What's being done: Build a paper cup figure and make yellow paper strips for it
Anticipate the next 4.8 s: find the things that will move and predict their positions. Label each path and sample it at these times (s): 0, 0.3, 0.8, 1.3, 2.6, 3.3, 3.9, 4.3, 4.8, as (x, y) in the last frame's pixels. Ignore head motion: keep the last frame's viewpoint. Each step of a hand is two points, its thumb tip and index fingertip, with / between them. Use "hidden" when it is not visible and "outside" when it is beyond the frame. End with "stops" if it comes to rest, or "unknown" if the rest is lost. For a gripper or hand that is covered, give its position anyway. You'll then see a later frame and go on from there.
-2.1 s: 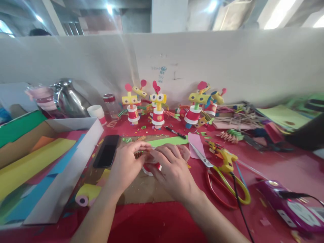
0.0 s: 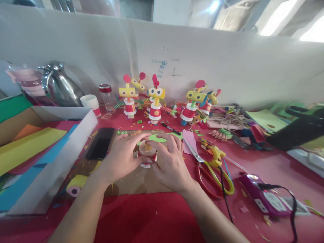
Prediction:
yellow hot glue gun: (216, 155) (216, 155) (216, 155) (216, 155) (216, 155) (216, 155) (213, 149) (205, 151) (191, 154)
left hand: (149, 155)/(152, 136) (150, 151)/(152, 133) (152, 151)/(150, 133) (151, 151)/(150, 132) (144, 150)/(144, 128) (146, 150)/(146, 130) (145, 150)/(142, 128) (140, 147)/(142, 131) (139, 142)/(144, 134)
right hand: (154, 158)/(147, 144) (156, 158)/(147, 138) (158, 160)/(148, 143) (159, 159)/(148, 141) (161, 144)/(152, 151) (148, 159)/(149, 146) (215, 151)/(215, 150) unknown

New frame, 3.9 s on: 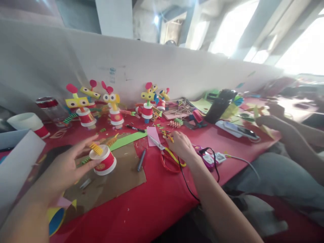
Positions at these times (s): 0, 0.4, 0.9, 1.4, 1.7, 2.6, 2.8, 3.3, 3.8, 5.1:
yellow hot glue gun: (170, 137) (162, 140) (145, 146) (136, 150) (132, 149) (130, 149) stops
left hand: (103, 155)/(98, 136) (94, 155)/(96, 139) (94, 150)/(99, 141) (93, 151)/(97, 145) stops

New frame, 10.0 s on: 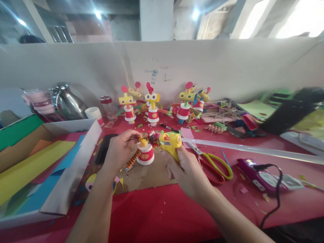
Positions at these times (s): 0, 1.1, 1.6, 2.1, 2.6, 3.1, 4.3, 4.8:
yellow hot glue gun: (170, 142) (167, 143) (216, 129) (223, 140) (224, 145) stops
left hand: (135, 141)/(141, 137) (134, 141)/(140, 135) (137, 139)/(141, 137) (139, 140)/(143, 138) (142, 140)/(145, 139) (137, 141)/(145, 143) stops
right hand: (164, 151)/(167, 156) (161, 153)/(165, 159) (211, 128)/(211, 135) (216, 140)/(219, 146) (152, 162)/(157, 147) (144, 159)/(147, 144) (143, 161)/(149, 147) (143, 161)/(148, 147)

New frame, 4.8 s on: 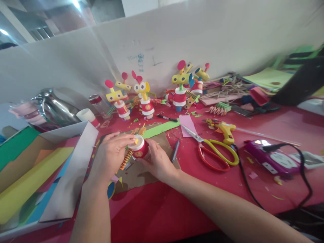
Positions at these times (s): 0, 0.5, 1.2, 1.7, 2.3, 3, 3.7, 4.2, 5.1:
left hand: (126, 142)/(136, 142) (124, 142)/(136, 141) (126, 139)/(134, 136) (126, 150)/(130, 132) (140, 152)/(135, 135) (141, 149)/(136, 131) (136, 139)/(141, 140) (130, 138)/(141, 139) (137, 143)/(139, 139)
right hand: (138, 159)/(140, 144) (138, 158)/(140, 144) (138, 158)/(141, 142) (142, 162)/(136, 145) (152, 143)/(147, 136) (142, 150)/(141, 135) (140, 150)/(141, 138) (141, 148)/(141, 136) (145, 151)/(140, 136)

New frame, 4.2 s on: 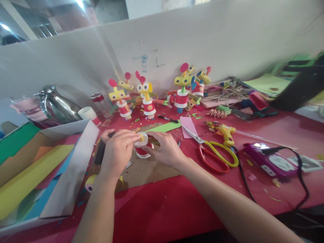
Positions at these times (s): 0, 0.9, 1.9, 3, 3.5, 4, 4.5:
left hand: (133, 137)/(143, 139) (139, 142)/(142, 138) (141, 145)/(142, 135) (141, 145)/(142, 134) (142, 145)/(142, 136) (141, 146)/(138, 136) (142, 148)/(137, 130)
right hand: (143, 147)/(143, 136) (147, 150)/(143, 135) (147, 150)/(142, 135) (147, 149)/(143, 135) (147, 150)/(143, 135) (148, 151)/(143, 136) (150, 148)/(143, 134)

